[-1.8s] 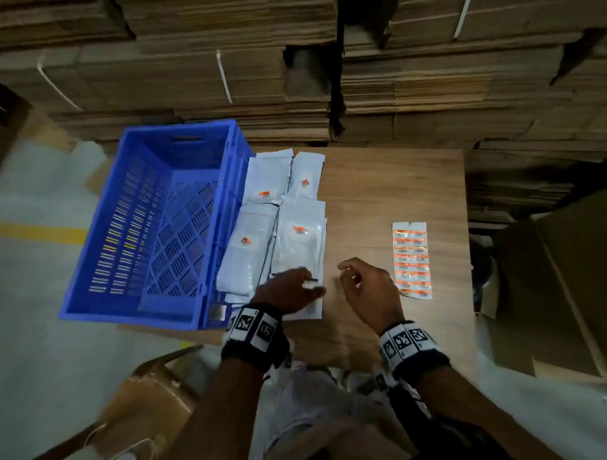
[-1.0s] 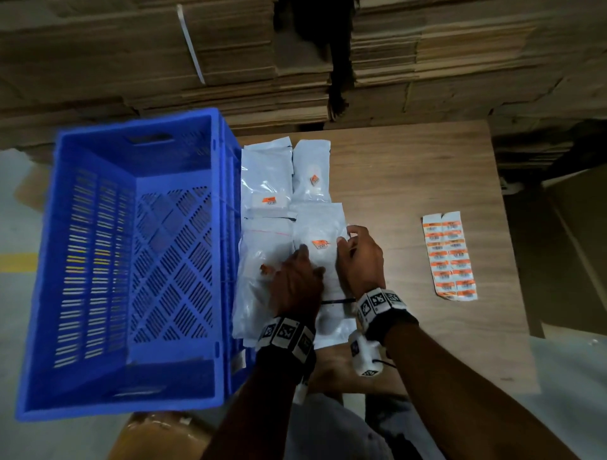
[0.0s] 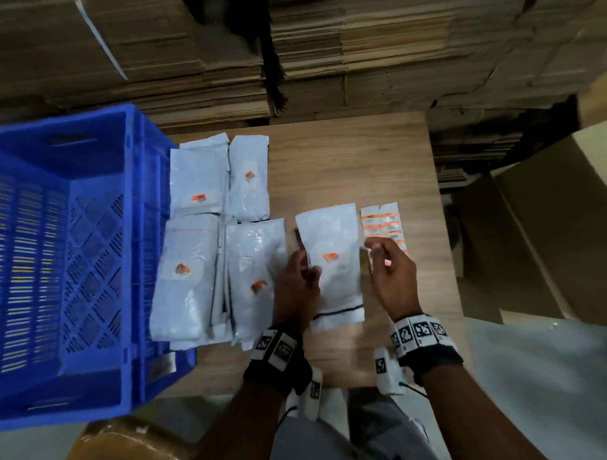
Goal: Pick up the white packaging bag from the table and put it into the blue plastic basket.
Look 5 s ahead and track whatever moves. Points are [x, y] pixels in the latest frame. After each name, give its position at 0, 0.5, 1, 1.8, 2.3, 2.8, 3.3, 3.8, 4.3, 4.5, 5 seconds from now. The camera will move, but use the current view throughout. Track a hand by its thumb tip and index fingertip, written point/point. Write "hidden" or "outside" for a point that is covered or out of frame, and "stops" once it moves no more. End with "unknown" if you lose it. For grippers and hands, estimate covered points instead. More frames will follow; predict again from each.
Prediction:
flat white bag with black stripe: [331, 267] [353, 275] [359, 272] stops
sheet of orange barcode labels: [384, 233] [390, 239] [411, 240] [414, 245] stops
torn orange sticker: [331, 256] [354, 261] [355, 257] [355, 257] [355, 257] [354, 258] [356, 267] [375, 263] [393, 260] [406, 254] hidden
orange barcode label: [390, 217] [393, 215] [415, 216] stops
left hand: [317, 267]/[312, 258] [337, 266]/[325, 240] [344, 266]/[333, 247] [349, 268]/[347, 235] [344, 247]/[348, 236] [347, 248]/[350, 240] [346, 248]/[351, 239] [338, 248]/[351, 237] [349, 268]/[352, 245] [364, 266]/[352, 231] [377, 261]/[370, 225]
right hand: [377, 245]/[367, 243] [393, 269]/[398, 239] [413, 265]/[419, 239] [368, 259]/[366, 255] [366, 259]/[364, 259] [366, 261]/[362, 262] [368, 273]/[364, 274] [376, 269]/[379, 273] [391, 261]/[392, 259] [407, 253]/[405, 254] [455, 232]/[455, 227]

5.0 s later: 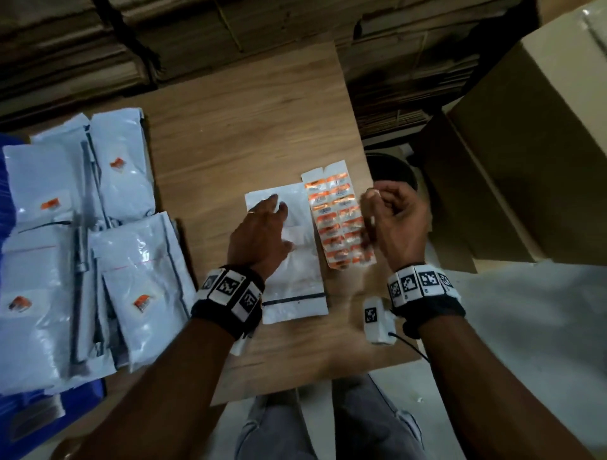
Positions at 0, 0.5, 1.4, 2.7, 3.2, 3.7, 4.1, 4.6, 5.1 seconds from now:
left hand: [294, 242]/[282, 200] [297, 230]/[289, 201] [293, 237]/[285, 201] [316, 178]/[327, 168] [314, 178]/[327, 164] [314, 178]/[327, 162] [315, 176]/[328, 164] stops
right hand: [376, 193]/[376, 186] [406, 171]/[403, 161] [417, 149]/[415, 145] [347, 179]/[345, 170] [348, 180]/[347, 173] [349, 181]/[348, 168] [348, 180]/[346, 171] [347, 172]/[344, 177] [345, 173]/[348, 175]

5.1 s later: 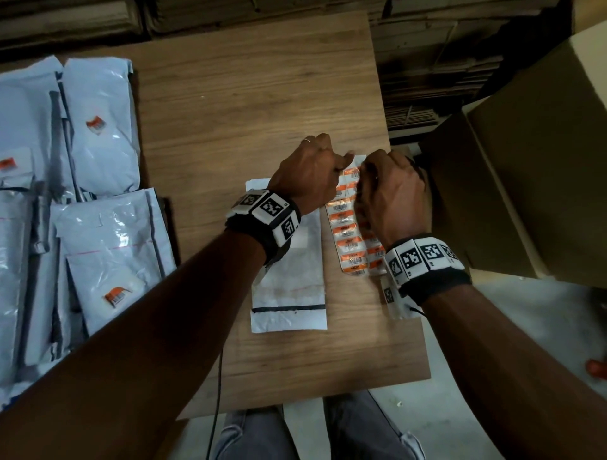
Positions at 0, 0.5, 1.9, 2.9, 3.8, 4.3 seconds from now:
orange barcode label: [352, 174] [352, 172] [353, 177] [367, 167] [285, 234] [284, 235]
left hand: [336, 168]/[349, 157] [333, 160]/[356, 156] [330, 156]/[357, 150] [290, 154]/[297, 146] [272, 223]/[271, 237] [269, 230]/[271, 235]
right hand: [370, 165]/[371, 167] [368, 162]/[369, 167] [368, 182]/[372, 180] [385, 164]/[383, 165] [299, 233]/[300, 236] [298, 236]/[297, 237]

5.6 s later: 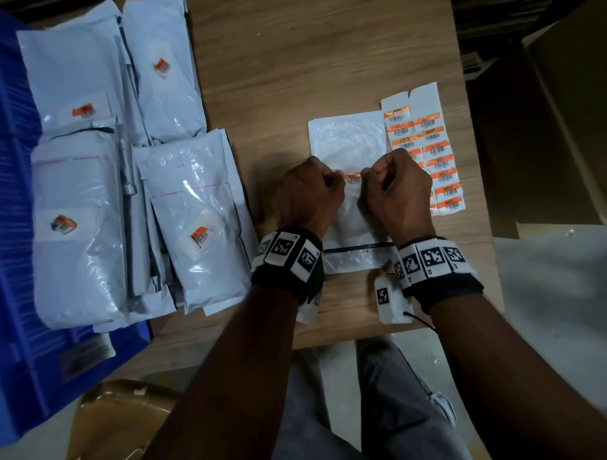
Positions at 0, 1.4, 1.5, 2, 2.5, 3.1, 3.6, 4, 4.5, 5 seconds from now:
flat white bag with black stripe: [353, 193] [353, 193] [353, 193] [353, 193] [354, 194] [343, 180] outside outside outside outside
orange barcode label: [352, 177] [351, 178] [349, 178] [351, 179] [354, 177] [349, 161] hidden outside outside outside
left hand: [339, 167]/[330, 175] [342, 168]/[327, 181] [337, 165]/[327, 180] [344, 178]/[328, 182] [332, 186]/[321, 191] [294, 186]/[286, 179] unknown
right hand: [370, 169]/[377, 173] [372, 168]/[378, 173] [369, 167]/[378, 172] [373, 184]/[377, 174] [385, 191]/[392, 191] [383, 181]/[375, 184] outside outside outside outside

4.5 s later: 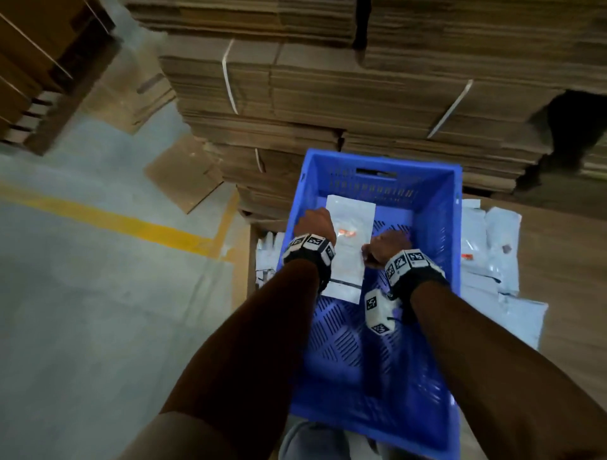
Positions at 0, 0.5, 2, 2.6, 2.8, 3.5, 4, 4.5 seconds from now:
flat white bag with black stripe: [347, 247] [333, 238] stops
puffy white packaging bag: [473, 334] [473, 334] [473, 334] [477, 334] [479, 337] outside [586, 365] [589, 361]
orange barcode label: [347, 233] [334, 229] stops
crumpled orange sticker: [475, 327] [475, 327] [475, 327] [476, 326] [478, 329] outside [600, 370] [604, 370]
left hand: [323, 223]/[318, 214] [328, 255]/[324, 253] [465, 256]/[454, 245] [479, 347]/[461, 333] [479, 346]/[464, 336] outside [576, 365]/[566, 342] [576, 358]/[586, 330]
right hand: [369, 247]/[371, 252] [357, 240]/[364, 232] [548, 240]/[546, 241] [491, 333]/[493, 332] [495, 333]/[497, 335] outside outside outside

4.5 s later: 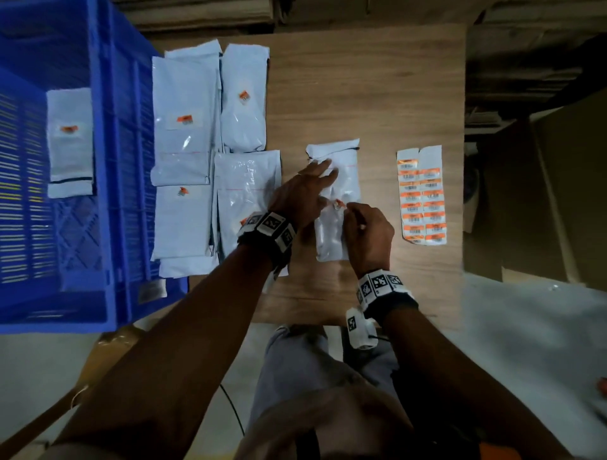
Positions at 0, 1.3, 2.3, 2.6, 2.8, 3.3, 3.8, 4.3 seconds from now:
crumpled orange sticker: [340, 203] [335, 206] [356, 206] [370, 201] [383, 197] [426, 179] [483, 167] hidden
left hand: [322, 199]/[333, 167] [333, 185]/[333, 171] [327, 184]/[327, 179] [331, 192]/[329, 183] [335, 187]/[334, 187] [376, 170]/[378, 170] [407, 168]/[407, 161] [413, 178]/[410, 164]
right hand: [353, 212]/[350, 208] [344, 212]/[344, 215] [356, 209]/[363, 210] [379, 209]/[373, 204] [390, 207]/[386, 199] [431, 181]/[429, 182] [491, 171]/[485, 169] [508, 183]/[501, 178]

